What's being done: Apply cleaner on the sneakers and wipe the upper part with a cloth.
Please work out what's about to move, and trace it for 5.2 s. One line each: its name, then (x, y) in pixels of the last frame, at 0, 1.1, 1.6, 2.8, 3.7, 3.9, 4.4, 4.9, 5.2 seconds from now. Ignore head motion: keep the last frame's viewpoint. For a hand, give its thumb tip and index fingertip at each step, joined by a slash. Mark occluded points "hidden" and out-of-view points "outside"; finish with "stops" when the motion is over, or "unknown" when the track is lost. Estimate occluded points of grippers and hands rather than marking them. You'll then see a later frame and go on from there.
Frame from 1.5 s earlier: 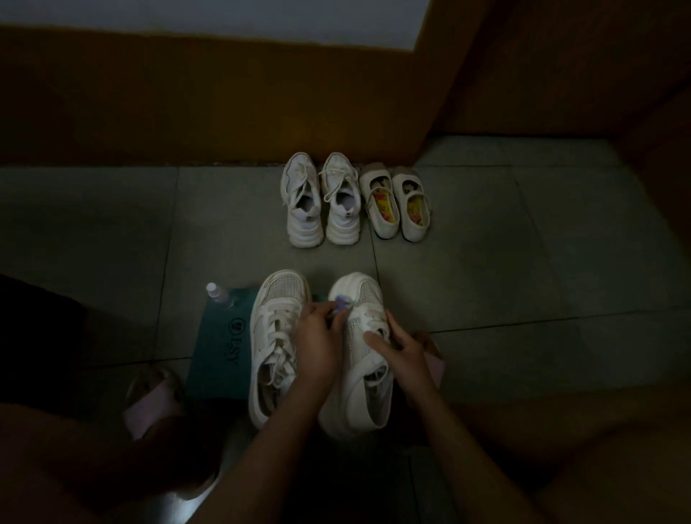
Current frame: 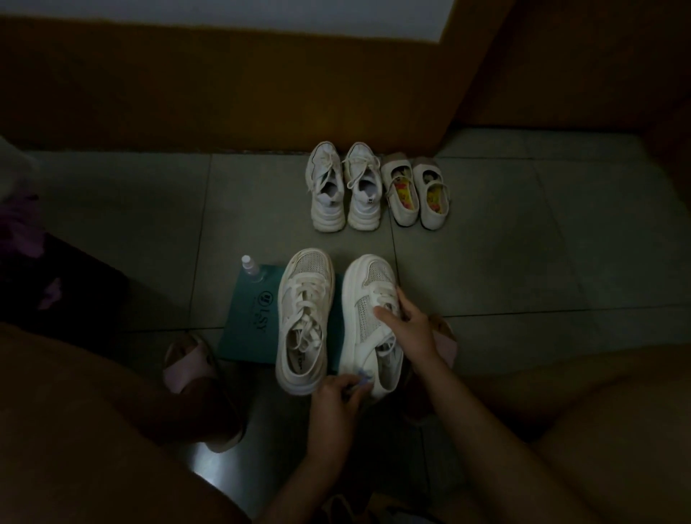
blue and white cloth: (362, 381) (309, 319) (328, 311) (300, 234) (310, 272) (311, 284) (309, 318) (309, 255) (307, 281)
left hand: (371, 383)/(377, 384) (303, 312)/(305, 303) (301, 305)/(301, 294) (286, 300)/(276, 290) (277, 297)/(272, 288) stops
right hand: (373, 310)/(392, 288) (311, 317)/(314, 290) (325, 315)/(331, 286) (299, 227)/(295, 222) (306, 281)/(305, 264) (306, 290)/(305, 275) (305, 320)/(301, 307) (304, 254)/(302, 241) (301, 285)/(298, 278)

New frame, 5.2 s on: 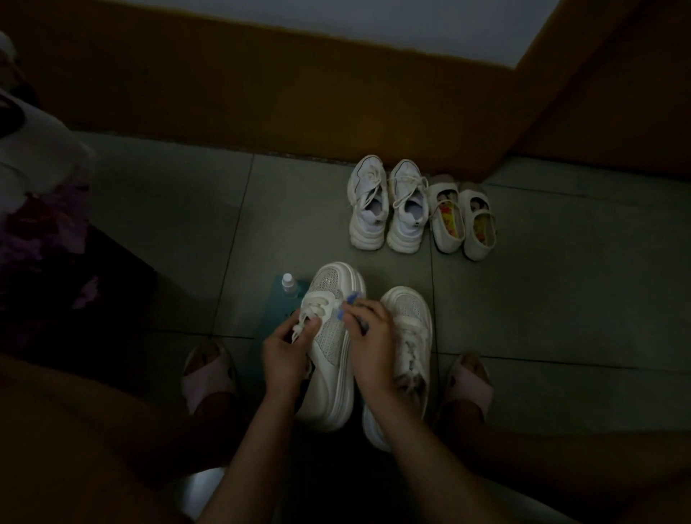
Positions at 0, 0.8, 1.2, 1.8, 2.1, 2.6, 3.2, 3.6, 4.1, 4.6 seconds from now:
blue and white cloth: (351, 309) (370, 297) (346, 261) (359, 314) (352, 354) (342, 413) (340, 421) (380, 338) (343, 300) (332, 244)
left hand: (318, 321)/(311, 312) (318, 320)/(312, 312) (319, 320)/(316, 312) (325, 320)/(317, 310) (324, 320)/(316, 311) (328, 319)/(314, 312) (328, 320)/(314, 314) (353, 328)/(321, 314) (333, 280)/(342, 277) (337, 234)/(330, 224)
right hand: (345, 313)/(342, 304) (371, 294)/(373, 287) (334, 258)/(334, 271) (351, 310)/(350, 301) (341, 349)/(346, 335) (326, 405)/(333, 395) (326, 419)/(328, 408) (378, 328)/(381, 318) (343, 284)/(349, 277) (310, 317)/(364, 289)

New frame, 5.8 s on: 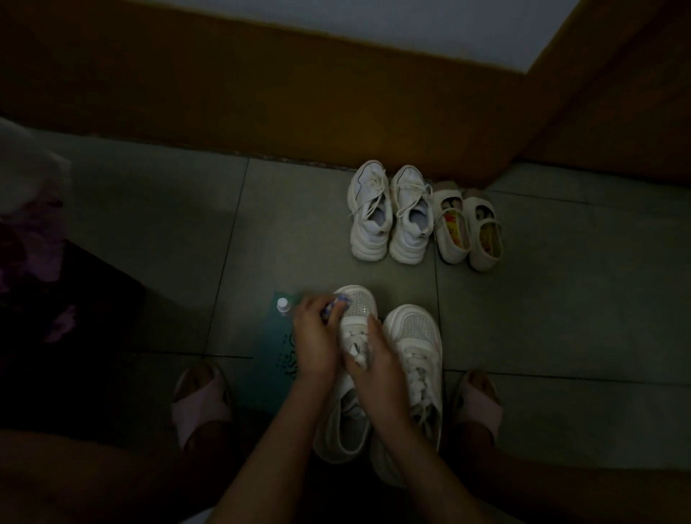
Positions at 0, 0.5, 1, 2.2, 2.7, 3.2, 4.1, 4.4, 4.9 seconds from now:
blue and white cloth: (335, 306) (326, 327) (322, 355) (342, 298) (327, 328) (318, 367) (315, 406) (325, 422) (326, 448)
left hand: (344, 302)/(342, 305) (331, 325)/(333, 321) (324, 347)/(325, 344) (344, 298)/(344, 299) (331, 328)/(330, 326) (322, 360)/(323, 359) (313, 396)/(319, 397) (325, 408)/(331, 424) (329, 436)/(335, 449)
right hand: (346, 348)/(371, 311) (348, 352)/(374, 313) (346, 353)/(373, 313) (349, 347)/(374, 313) (349, 353)/(375, 314) (346, 350)/(372, 313) (336, 363)/(372, 324) (344, 359)/(371, 322) (344, 361)/(370, 323)

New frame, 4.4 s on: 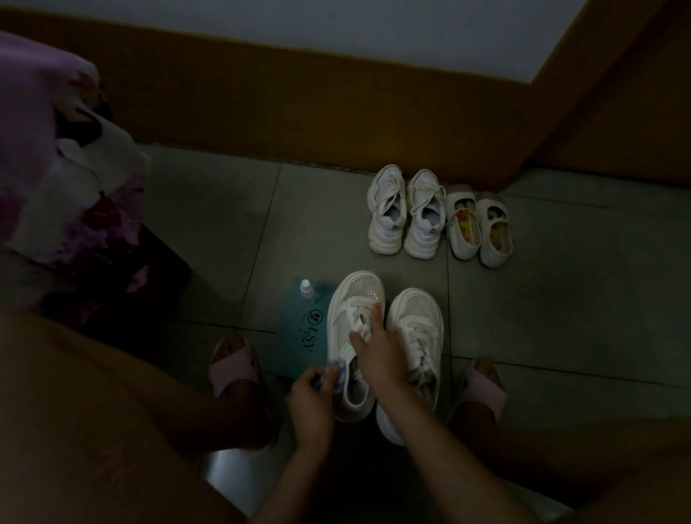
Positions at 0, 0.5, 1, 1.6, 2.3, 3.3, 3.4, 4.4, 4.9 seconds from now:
blue and white cloth: (334, 376) (334, 397) (335, 418) (319, 377) (335, 325) (339, 284) (338, 285) (385, 295) (384, 300)
left hand: (335, 365)/(339, 378) (336, 388)/(341, 398) (340, 408)/(343, 416) (310, 362)/(317, 366) (332, 317)/(334, 312) (373, 323)/(331, 310) (369, 323)/(332, 312) (359, 327)/(334, 314) (361, 328)/(334, 316)
right hand: (353, 328)/(378, 299) (353, 329)/(378, 300) (351, 330)/(378, 300) (358, 330)/(370, 312) (370, 344)/(377, 321) (333, 291)/(332, 273) (333, 293)/(330, 276) (379, 296)/(380, 286) (389, 304)/(381, 287)

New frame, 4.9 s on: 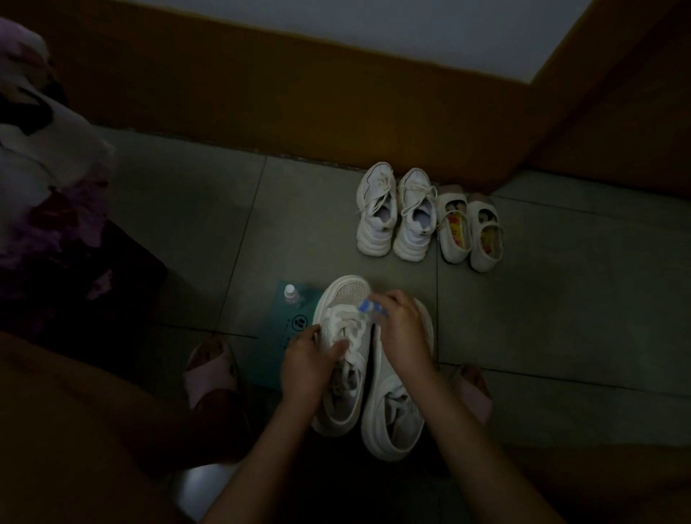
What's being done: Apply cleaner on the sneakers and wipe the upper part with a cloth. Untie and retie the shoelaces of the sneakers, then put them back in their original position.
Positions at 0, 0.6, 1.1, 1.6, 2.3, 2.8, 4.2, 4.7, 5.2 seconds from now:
blue and white cloth: (374, 309) (323, 354) (284, 355) (311, 353) (274, 375) (295, 344) (271, 360) stops
left hand: (348, 339)/(319, 324) (333, 345)/(333, 337) (289, 340)/(290, 336) (324, 341)/(325, 332) (282, 365)/(285, 364) (297, 353)/(282, 336) (348, 349)/(352, 336) (328, 316)/(330, 324) (328, 325)/(332, 332)
right hand: (378, 313)/(370, 295) (334, 347)/(326, 327) (337, 415)/(337, 407) (343, 348)/(340, 341) (332, 367)/(332, 362) (324, 417)/(323, 411) (368, 306)/(361, 322) (350, 366)/(351, 362) (335, 393)/(350, 381)

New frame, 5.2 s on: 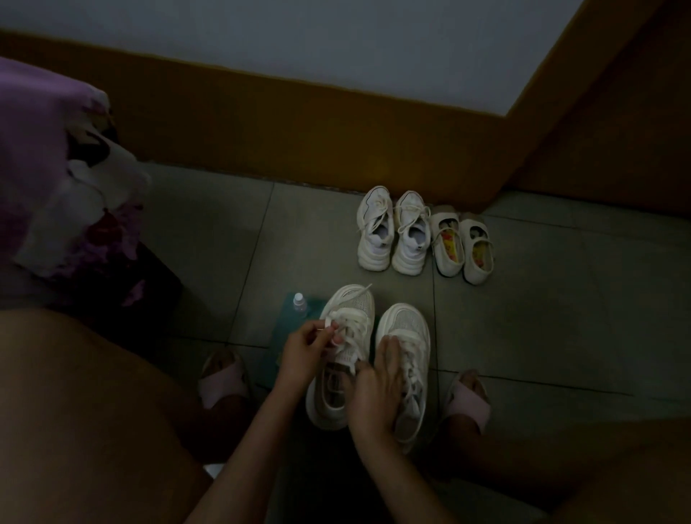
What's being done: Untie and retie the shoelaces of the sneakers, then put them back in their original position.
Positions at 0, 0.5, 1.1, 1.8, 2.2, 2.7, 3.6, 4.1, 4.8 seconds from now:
left hand: (333, 327)/(338, 333) (340, 327)/(351, 335) (353, 314)/(359, 333) (347, 330)/(352, 329) (341, 332)/(349, 328) (345, 331)/(347, 323) (344, 328)/(346, 326) (343, 327)/(346, 324) (337, 318)/(350, 328)
right hand: (341, 391)/(355, 380) (362, 333)/(356, 336) (368, 314)/(358, 309) (360, 344)/(354, 348) (358, 329)/(347, 314) (356, 336)/(351, 330) (399, 334)/(400, 329) (373, 325)/(382, 323) (354, 341)/(357, 341)

